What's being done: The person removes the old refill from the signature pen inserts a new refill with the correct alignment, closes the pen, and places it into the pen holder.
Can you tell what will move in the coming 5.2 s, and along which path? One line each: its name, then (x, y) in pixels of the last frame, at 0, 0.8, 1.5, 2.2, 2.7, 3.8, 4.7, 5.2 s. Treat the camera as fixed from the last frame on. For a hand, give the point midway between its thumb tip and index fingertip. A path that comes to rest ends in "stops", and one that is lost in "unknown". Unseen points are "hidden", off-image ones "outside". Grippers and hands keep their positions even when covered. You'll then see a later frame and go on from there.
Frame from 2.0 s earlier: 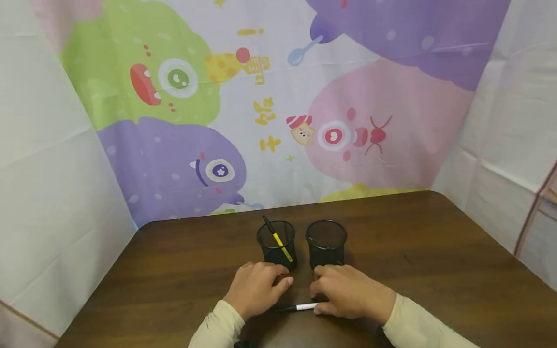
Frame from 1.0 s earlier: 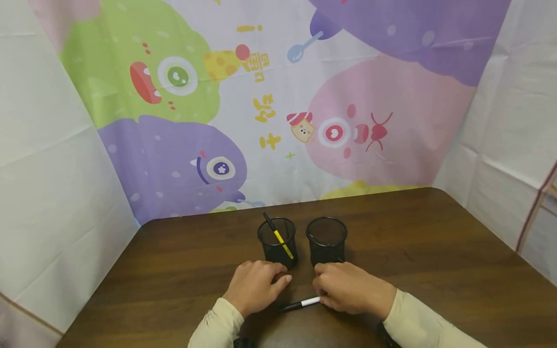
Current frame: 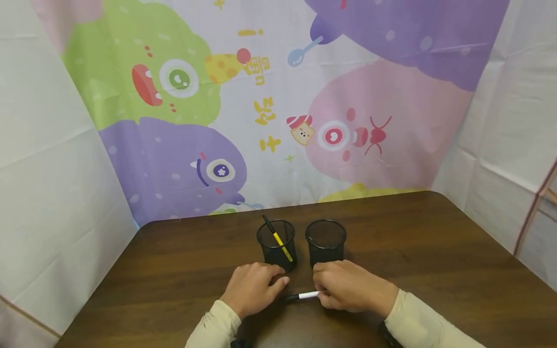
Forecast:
white pen barrel: (312, 294) (311, 281) (312, 277) (309, 279) (309, 278) (314, 269) stops
black pen front section with refill: (290, 298) (289, 281) (290, 278) (290, 279) (291, 278) (288, 270) (288, 269) (283, 266)
right hand: (319, 289) (316, 278) (316, 273) (308, 277) (308, 276) (307, 271) (310, 267) (310, 266)

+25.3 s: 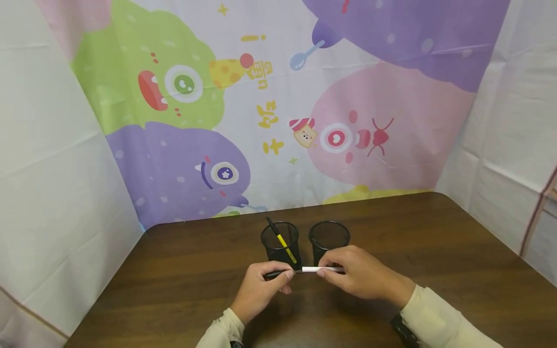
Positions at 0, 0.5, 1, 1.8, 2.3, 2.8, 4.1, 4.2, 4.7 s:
white pen barrel: (319, 269) (318, 268) (319, 267) (321, 265) (322, 264) (323, 264) (323, 271) (324, 273) (327, 278)
right hand: (315, 269) (315, 268) (314, 266) (319, 263) (320, 264) (320, 263) (324, 271) (325, 272) (329, 277)

